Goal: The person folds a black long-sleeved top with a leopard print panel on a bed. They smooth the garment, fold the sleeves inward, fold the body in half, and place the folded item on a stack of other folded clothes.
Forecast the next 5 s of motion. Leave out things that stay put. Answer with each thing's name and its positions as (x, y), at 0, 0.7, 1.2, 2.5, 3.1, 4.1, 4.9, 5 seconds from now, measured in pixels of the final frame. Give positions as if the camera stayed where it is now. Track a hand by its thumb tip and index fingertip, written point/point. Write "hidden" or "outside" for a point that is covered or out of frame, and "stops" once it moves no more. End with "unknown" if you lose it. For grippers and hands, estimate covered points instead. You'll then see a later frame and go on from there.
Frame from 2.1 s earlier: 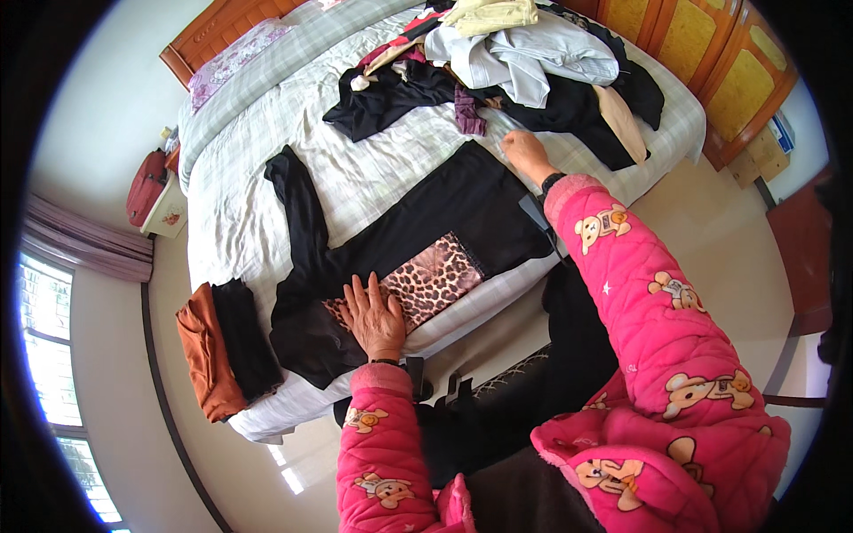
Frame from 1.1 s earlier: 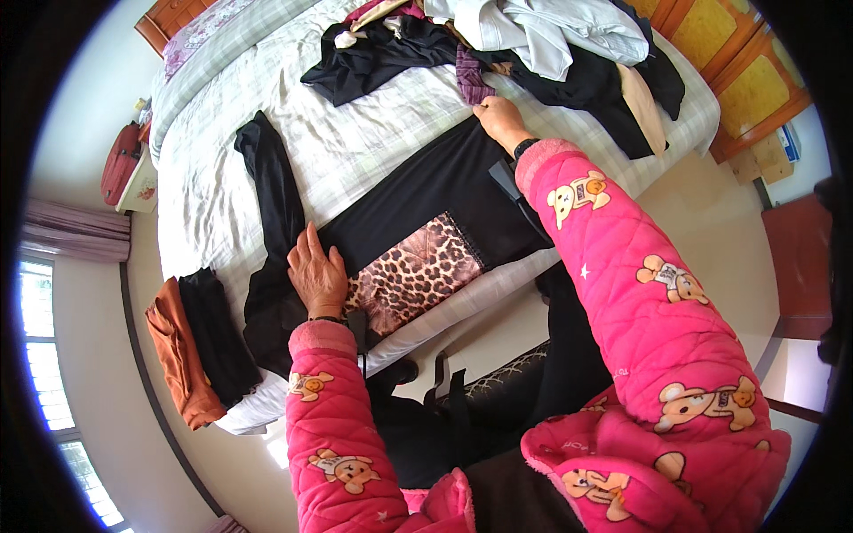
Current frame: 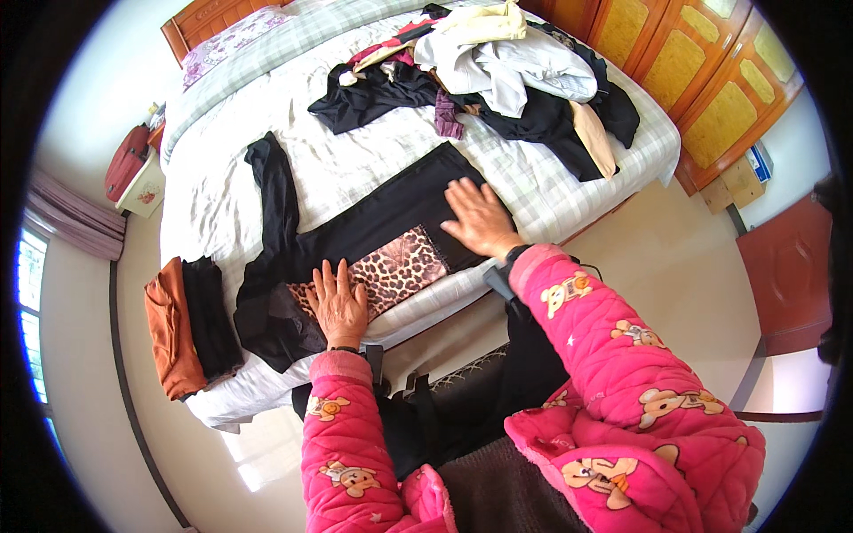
black top with leopard print panel: (371, 243) (361, 250) (363, 249) (356, 255) (349, 254) (343, 265) (325, 269) (322, 269)
left hand: (357, 286)/(340, 261) (358, 289)/(343, 263) (359, 285)/(344, 260) (363, 285)/(346, 262) (359, 289)/(348, 273) (362, 291)/(359, 278) (352, 288)/(344, 274) (351, 288)/(343, 274)
right hand: (446, 223)/(451, 190) (456, 144)/(465, 145) (493, 194)/(501, 203) (429, 198)/(433, 182) (327, 218)/(344, 213) (317, 249)/(321, 254) (259, 135)/(255, 124) (264, 137)/(258, 125)

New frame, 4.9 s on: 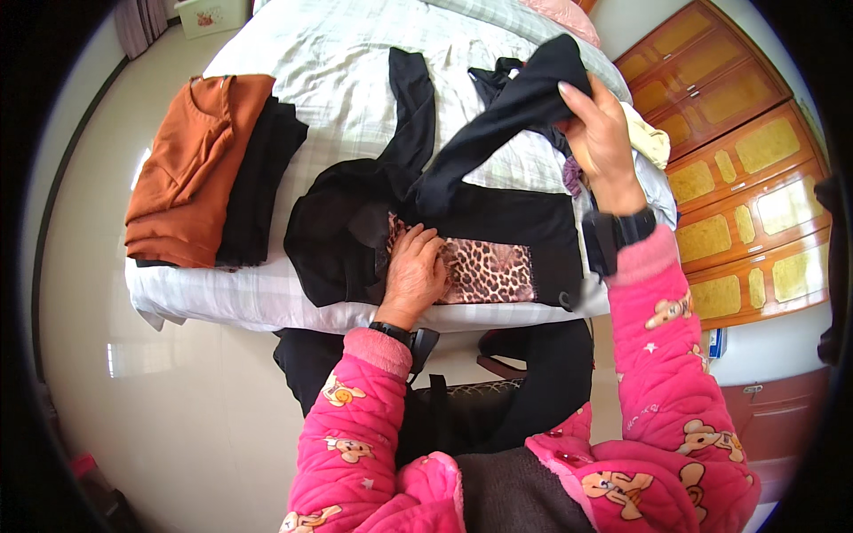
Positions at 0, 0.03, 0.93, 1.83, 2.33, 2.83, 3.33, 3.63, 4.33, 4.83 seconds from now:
black top with leopard print panel: (446, 227) (447, 226) (481, 236) (501, 240) (501, 240) (501, 240) (501, 240) (501, 240) (435, 233) (437, 236)
left hand: (435, 258)/(440, 240) (435, 258)/(439, 239) (364, 201)/(369, 196) (666, 426)/(632, 452) (697, 479)/(677, 476) (696, 474)/(686, 462) (689, 471)/(690, 449) (596, 501)/(616, 444) (351, 199)/(347, 195) (377, 190)/(374, 187)
right hand: (552, 83)/(541, 65) (571, 96)/(559, 75) (550, 278)/(551, 268) (740, 451)/(745, 423) (734, 436)/(743, 406) (737, 422)/(747, 390) (731, 417)/(742, 388) (761, 345)/(773, 318) (493, 214)/(492, 210) (504, 243)/(513, 237)

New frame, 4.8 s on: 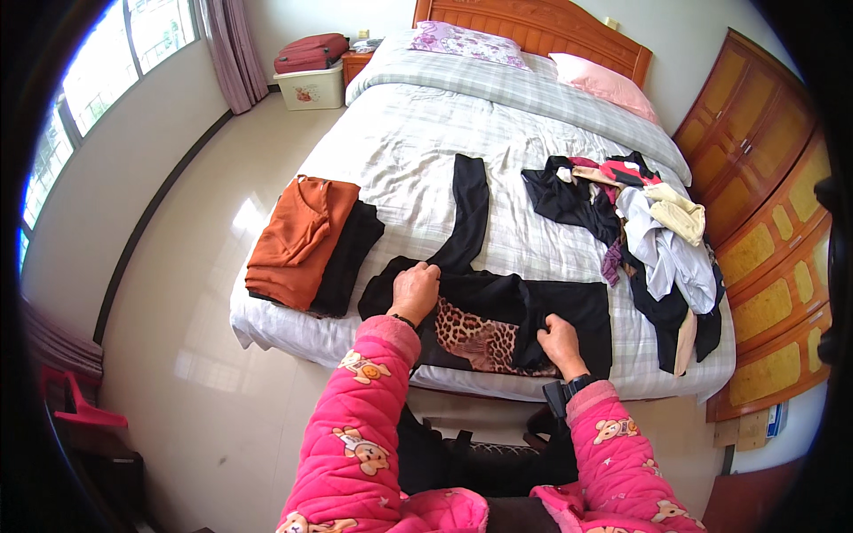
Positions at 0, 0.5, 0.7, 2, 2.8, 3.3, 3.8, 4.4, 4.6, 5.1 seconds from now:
black top with leopard print panel: (485, 317) (487, 320) (485, 320) (494, 314) (466, 305) (475, 305) (467, 313) (469, 319) (473, 314) (485, 298)
left hand: (435, 277)/(434, 274) (416, 301)/(419, 300) (416, 299)/(421, 298) (411, 247)/(410, 244) (408, 263)/(429, 277) (411, 271)/(411, 283) (406, 258)/(408, 269) (401, 280)/(401, 277) (401, 312)/(402, 312) (411, 290)/(415, 293)
right hand: (541, 326)/(550, 322) (570, 331)/(569, 327) (532, 338)/(535, 334) (623, 298)/(626, 295) (503, 331)/(503, 323) (475, 307)/(479, 321) (473, 288)/(476, 300) (469, 297)/(472, 310) (468, 318)/(466, 327) (472, 305)/(466, 304)

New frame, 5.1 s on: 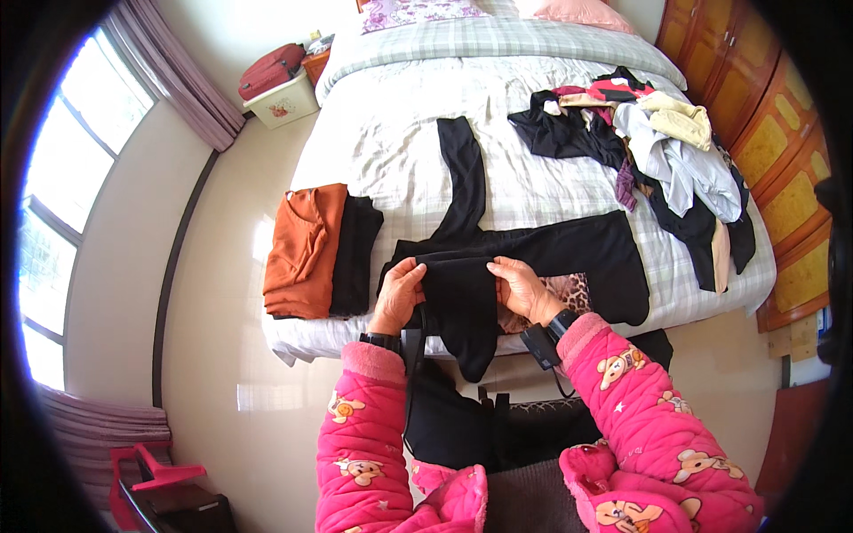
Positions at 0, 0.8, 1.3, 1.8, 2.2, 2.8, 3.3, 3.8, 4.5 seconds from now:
black top with leopard print panel: (501, 256) (509, 257) (516, 258) (526, 255) (531, 257) (513, 275) (521, 270) stops
left hand: (425, 269)/(429, 270) (422, 257)/(423, 266) (419, 256)/(418, 269) (412, 220)/(416, 226) (400, 258)/(405, 254) (441, 326)/(436, 337) (443, 338)/(444, 341) (434, 350)/(427, 334) (415, 287)/(444, 297)
right hand: (489, 267)/(483, 268) (481, 264)/(487, 273) (479, 252)/(472, 255) (479, 235)/(483, 244) (487, 241)/(488, 249) (486, 357)/(487, 351) (476, 343)/(480, 345) (472, 370)/(470, 363) (479, 292)/(461, 298)

